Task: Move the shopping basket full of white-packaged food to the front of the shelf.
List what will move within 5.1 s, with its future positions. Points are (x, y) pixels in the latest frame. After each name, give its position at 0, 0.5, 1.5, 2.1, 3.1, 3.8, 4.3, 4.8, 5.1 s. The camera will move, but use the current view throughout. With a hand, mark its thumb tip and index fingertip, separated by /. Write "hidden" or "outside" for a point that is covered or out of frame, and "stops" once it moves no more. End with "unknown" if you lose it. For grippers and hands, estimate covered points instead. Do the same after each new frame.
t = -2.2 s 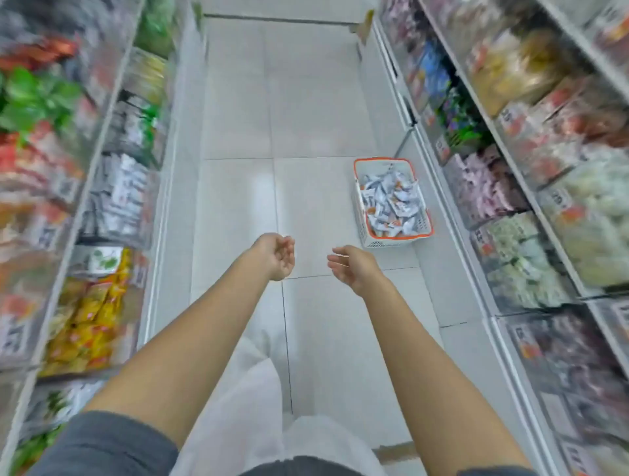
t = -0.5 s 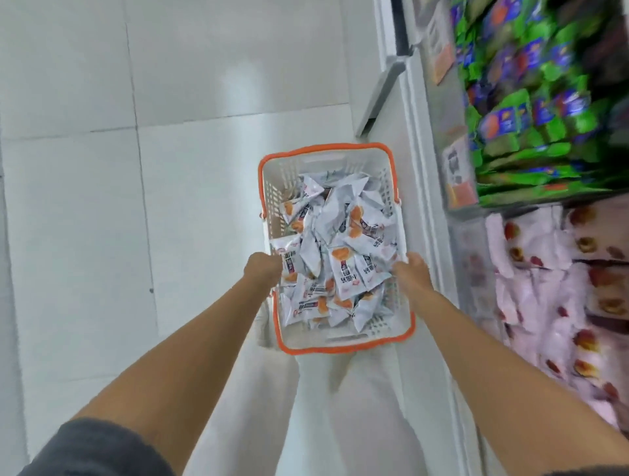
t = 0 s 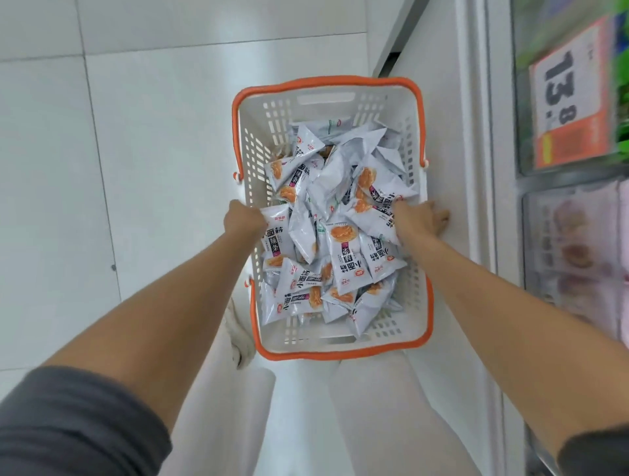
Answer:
white shopping basket with orange handles: (334, 221) (285, 227) outside outside outside outside outside outside outside
left hand: (251, 212)/(245, 213) (196, 236)/(197, 234) unknown
right hand: (405, 202)/(424, 211) (364, 230)/(368, 223) unknown

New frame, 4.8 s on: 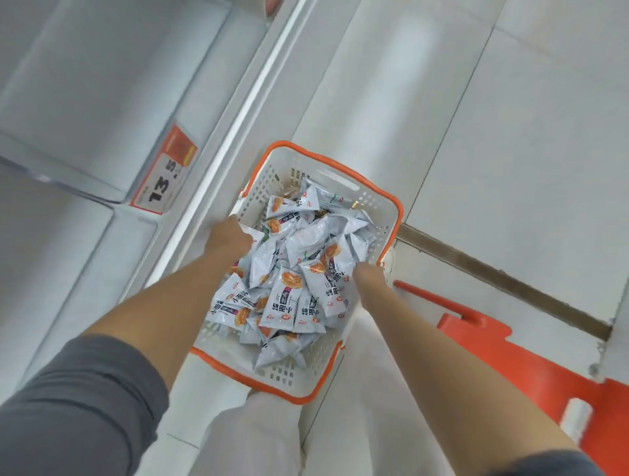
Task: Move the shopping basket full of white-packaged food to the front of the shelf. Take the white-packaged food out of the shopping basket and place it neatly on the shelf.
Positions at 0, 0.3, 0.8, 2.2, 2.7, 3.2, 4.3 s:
white snack packet: hidden hidden hidden (289, 252) (265, 245) (268, 256) (191, 159)
left hand: (242, 239)/(236, 217) (267, 222)/(271, 234) (267, 236)/(271, 239) (253, 271)/(260, 267) (295, 245)/(254, 227) (260, 237)/(273, 238) (151, 151)/(181, 173)
right hand: (357, 273)/(363, 271) (310, 224)/(297, 224) (310, 214)/(296, 222) (298, 259)/(278, 242) (248, 233)/(262, 239) (239, 232)/(249, 234) (209, 162)/(196, 158)

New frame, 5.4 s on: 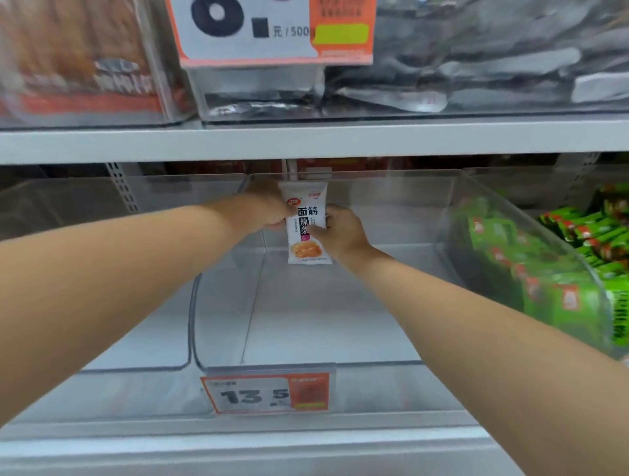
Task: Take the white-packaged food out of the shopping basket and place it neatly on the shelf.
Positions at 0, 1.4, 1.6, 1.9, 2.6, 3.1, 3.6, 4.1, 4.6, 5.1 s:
white snack packet: (307, 223) (281, 222) (282, 222) (284, 223) (281, 217) (286, 208) stops
right hand: (310, 229)/(306, 219) (307, 247)/(300, 236) (291, 248)/(298, 236) (294, 246)/(297, 242) (295, 232)/(305, 239) (292, 253)/(292, 254) outside outside outside outside

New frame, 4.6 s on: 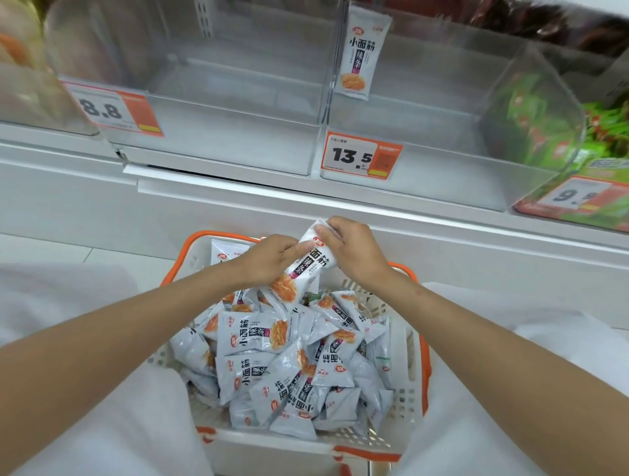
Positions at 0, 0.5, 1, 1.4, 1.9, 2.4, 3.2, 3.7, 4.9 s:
white snack packet: (305, 263) (306, 252) (320, 242) (357, 190) (407, 69) (361, 64) (360, 55) (358, 100) (361, 96)
left hand: (317, 242)/(285, 265) (305, 222)/(297, 252) (307, 207)/(311, 239) (343, 164)/(340, 190) (353, 41)/(351, 41) (340, 69)/(322, 72) (346, 63)/(325, 69) (331, 81)/(320, 84) (319, 67)/(315, 68)
right hand: (317, 226)/(325, 245) (316, 229)/(311, 241) (317, 245)/(314, 244) (351, 212)/(348, 204) (399, 88)/(396, 91) (351, 90)/(360, 83) (366, 84)/(368, 85) (385, 89)/(380, 81) (370, 108)/(358, 90)

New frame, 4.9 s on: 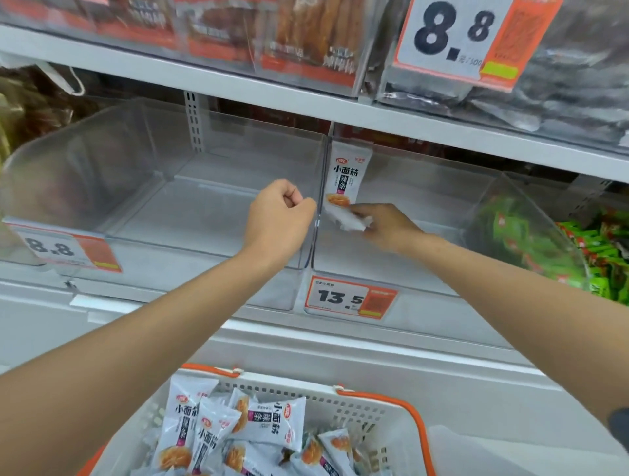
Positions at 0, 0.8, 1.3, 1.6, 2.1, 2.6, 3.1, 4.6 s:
white snack packet: (347, 217) (344, 190) (345, 198) stops
white snack packet: (268, 419) (268, 419) (268, 419) (268, 419) (274, 411) (292, 398) (303, 372) (348, 193)
left hand: (304, 203)/(299, 207) (302, 204)/(300, 209) (301, 275)/(291, 278) (251, 403)/(247, 408) (242, 432)/(241, 407) (293, 414)/(278, 428) (290, 363)/(289, 380) (334, 219)/(310, 227)
right hand: (357, 228)/(344, 210) (347, 206)/(353, 209) (383, 275)/(371, 263) (320, 456)/(308, 451) (294, 421)/(293, 423) (325, 394)/(323, 387) (302, 397)/(298, 383) (331, 216)/(350, 217)

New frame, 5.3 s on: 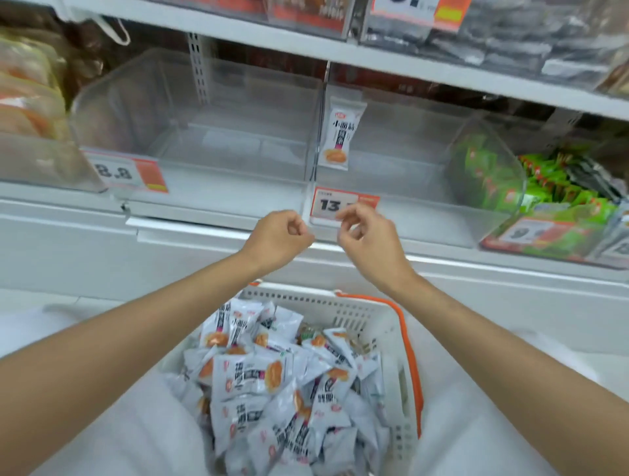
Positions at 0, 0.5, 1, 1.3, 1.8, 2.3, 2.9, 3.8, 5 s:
white snack packet: hidden hidden (304, 310) (308, 297) (307, 294) (318, 258) (374, 137) (340, 143) (341, 141)
left hand: (311, 237)/(305, 240) (276, 308)/(279, 314) (297, 330)/(298, 313) (310, 333)/(312, 290) (316, 299)/(315, 304) (312, 247)/(318, 259) (313, 157)/(304, 169) (315, 158)/(309, 168) (280, 325)/(283, 322)
right hand: (345, 232)/(336, 221) (294, 360)/(295, 356) (304, 294)/(301, 295) (322, 275)/(319, 276) (335, 280)/(335, 277) (316, 271)/(313, 265) (371, 147)/(373, 145) (325, 163)/(336, 154) (313, 374)/(318, 375)

